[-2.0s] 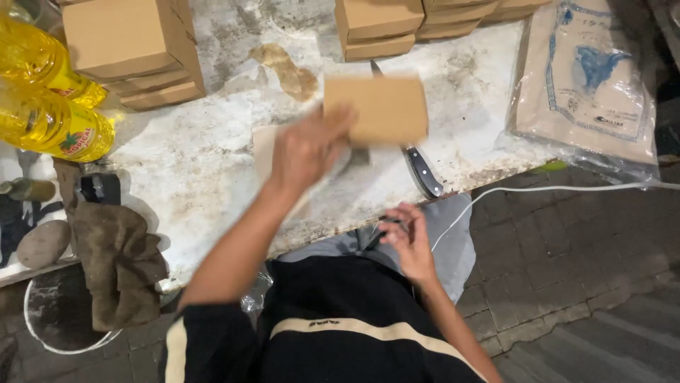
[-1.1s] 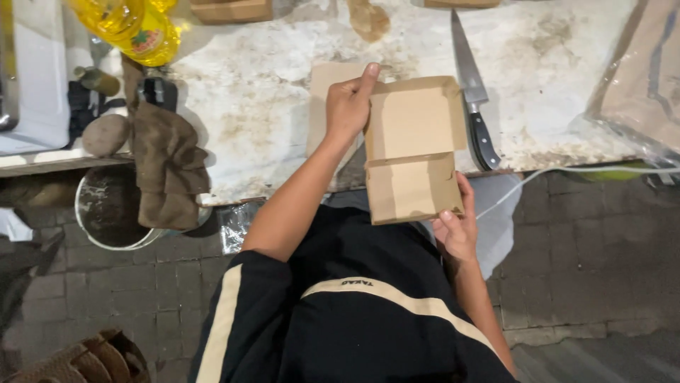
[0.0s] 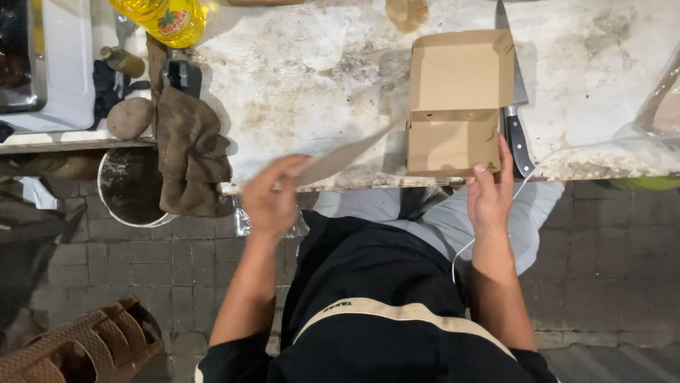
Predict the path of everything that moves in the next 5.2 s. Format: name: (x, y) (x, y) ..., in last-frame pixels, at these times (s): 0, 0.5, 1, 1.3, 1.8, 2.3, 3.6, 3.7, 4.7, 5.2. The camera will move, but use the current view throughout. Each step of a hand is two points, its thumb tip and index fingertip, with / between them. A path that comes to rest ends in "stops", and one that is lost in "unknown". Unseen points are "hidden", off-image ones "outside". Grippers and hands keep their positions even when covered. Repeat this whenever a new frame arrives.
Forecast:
brown cardboard food box: (457, 109) (468, 98) (468, 98) (468, 98) (468, 98) (463, 108) (464, 142) (460, 144) (449, 145) (438, 147)
small brown paper liner: (342, 157) (453, 150) (456, 160) (458, 157) (450, 147) (441, 151) hidden hidden hidden hidden
left hand: (298, 170)/(305, 161) (405, 133)/(405, 127) (415, 145)/(423, 151) (410, 154)/(413, 153) (404, 157)/(408, 150) (406, 152)/(398, 153) (417, 153)/(440, 155) (415, 159)/(436, 160) (416, 180)/(426, 166) (437, 162)/(446, 155)
right hand: (478, 166)/(501, 140) (463, 186)/(499, 159) (502, 180)/(547, 154) (530, 155)/(520, 149) (465, 181)/(470, 166) (434, 197)/(467, 173) (463, 177)/(526, 157) (463, 178)/(529, 158) (475, 190)/(513, 162) (480, 198)/(500, 161)

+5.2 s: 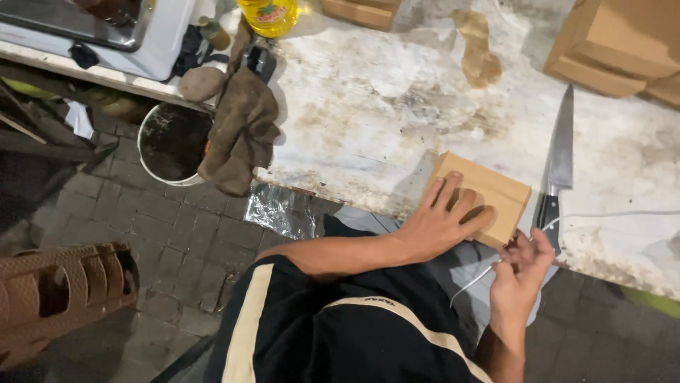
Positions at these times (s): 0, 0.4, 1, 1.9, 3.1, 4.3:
brown cardboard food box: (480, 199) (430, 41) outside outside hidden hidden
left hand: (474, 213)/(486, 209) (395, 61)/(424, 47) outside (426, 159)/(434, 141) (426, 159)/(433, 143) outside
right hand: (501, 260)/(532, 231) (489, 260)/(507, 240) (558, 298)/(564, 293) outside outside outside

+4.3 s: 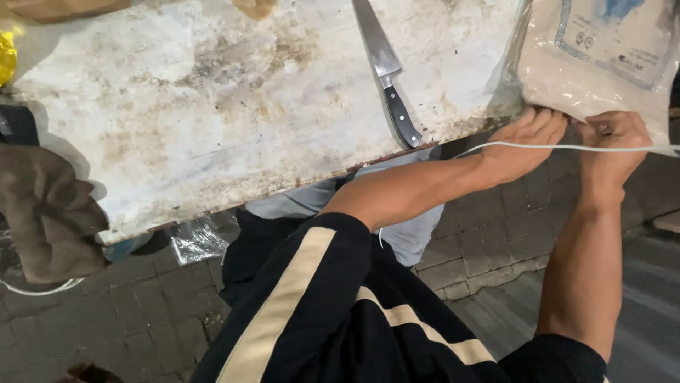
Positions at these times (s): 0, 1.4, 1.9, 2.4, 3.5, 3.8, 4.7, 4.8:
large brown paper sheet: hidden hidden (490, 313) (416, 233) (297, 109) (282, 121) (262, 103) (261, 102)
left hand: (550, 139)/(564, 119) (600, 157)/(606, 115) (359, 295)/(414, 227) (272, 187)/(264, 160) (275, 196)/(282, 179) (234, 203)/(229, 185) (194, 122)/(181, 124) (192, 119)/(176, 119)

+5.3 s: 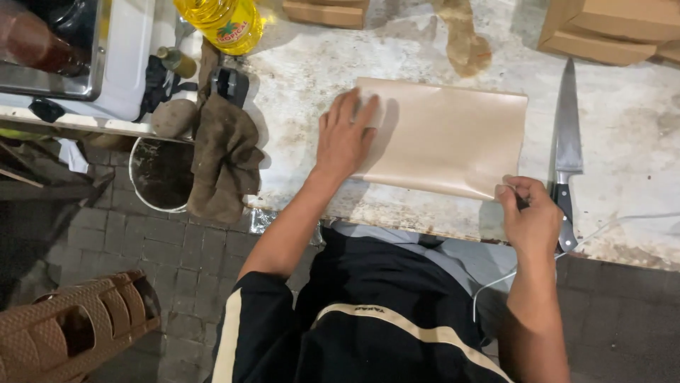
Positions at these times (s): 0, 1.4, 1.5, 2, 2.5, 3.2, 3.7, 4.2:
large brown paper sheet: (438, 138) (437, 143) (436, 142) (434, 144) (433, 145) (451, 132) (441, 137) (441, 138)
left hand: (372, 132)/(375, 100) (433, 163)/(422, 111) (432, 163)/(420, 112) (429, 164)/(417, 114) (429, 167)/(421, 109) (441, 158)/(404, 110) (415, 158)/(397, 127) (436, 174)/(458, 155)
right hand: (504, 189)/(509, 183) (493, 190)/(512, 179) (495, 192)/(514, 177) (494, 194)/(514, 178) (493, 193)/(514, 180) (444, 195)/(463, 173) (447, 195)/(473, 169) (446, 198)/(473, 168)

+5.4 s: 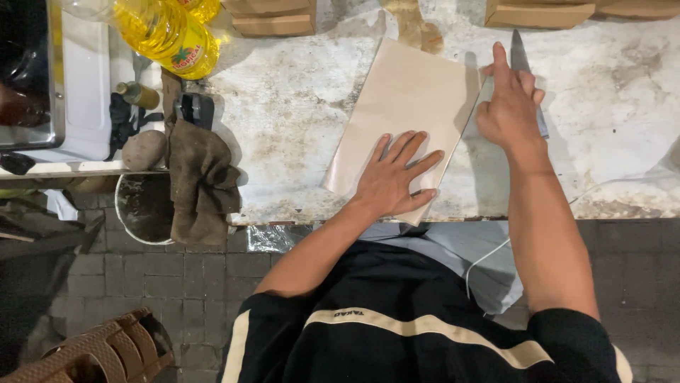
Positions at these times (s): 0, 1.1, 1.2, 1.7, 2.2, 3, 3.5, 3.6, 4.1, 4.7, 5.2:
large brown paper sheet: (403, 129) (395, 136) (395, 134) (395, 134) (398, 129) (395, 114) (399, 117) (400, 117) (401, 117) (411, 115) (411, 119)
black-handled kitchen knife: (540, 120) (540, 120) (540, 120) (540, 120) (540, 120) (527, 197) (510, 267) (510, 265) (510, 259) (473, 222) (454, 218)
left hand: (437, 190)/(441, 152) (437, 105)/(452, 90) (436, 105)/(452, 90) (435, 106)/(451, 88) (435, 93)/(448, 73) (447, 189)/(448, 160) (447, 183)/(452, 160) (448, 182)/(451, 161) (448, 182)/(450, 164) (467, 179)/(474, 148) (462, 195)/(475, 163)
right hand: (495, 111)/(497, 47) (455, 147)/(445, 123) (456, 159)/(446, 132) (466, 232)/(446, 203) (490, 221)/(505, 199) (535, 247)/(543, 226) (521, 313)/(527, 295) (522, 310)/(527, 292) (518, 303)/(523, 284) (470, 273)/(480, 245) (442, 260)/(445, 244)

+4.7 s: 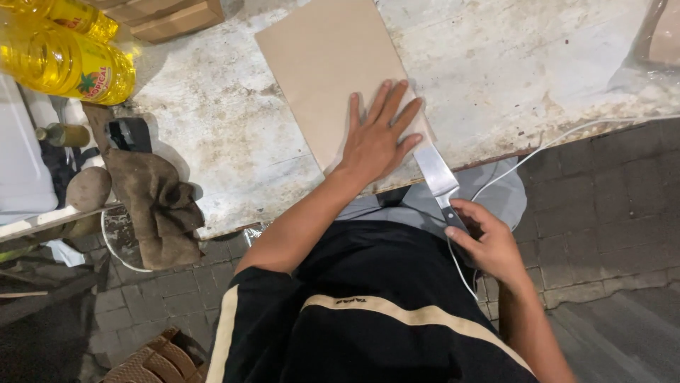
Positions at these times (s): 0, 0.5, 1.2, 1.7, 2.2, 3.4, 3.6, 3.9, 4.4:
large brown paper sheet: (344, 83) (346, 86) (347, 87) (348, 87) (358, 112) (366, 124) (366, 131) stops
black-handled kitchen knife: (439, 179) (421, 178) (426, 182) (425, 178) (437, 197) (444, 195) (444, 201) (441, 186) (441, 183)
left hand: (419, 136)/(420, 101) (419, 154)/(424, 117) (418, 157)/(430, 119) (420, 162)/(433, 125) (419, 153)/(419, 109) (421, 173)/(428, 131) (421, 158)/(424, 110) (417, 138)/(423, 99) (419, 137)/(424, 99)
right hand: (448, 231)/(452, 199) (418, 225)/(419, 206) (425, 218)/(424, 208) (423, 216)/(422, 209) (436, 237)/(434, 228) (440, 232)/(438, 223) (439, 237)/(439, 226) (430, 223)/(428, 211) (431, 217)/(426, 211)

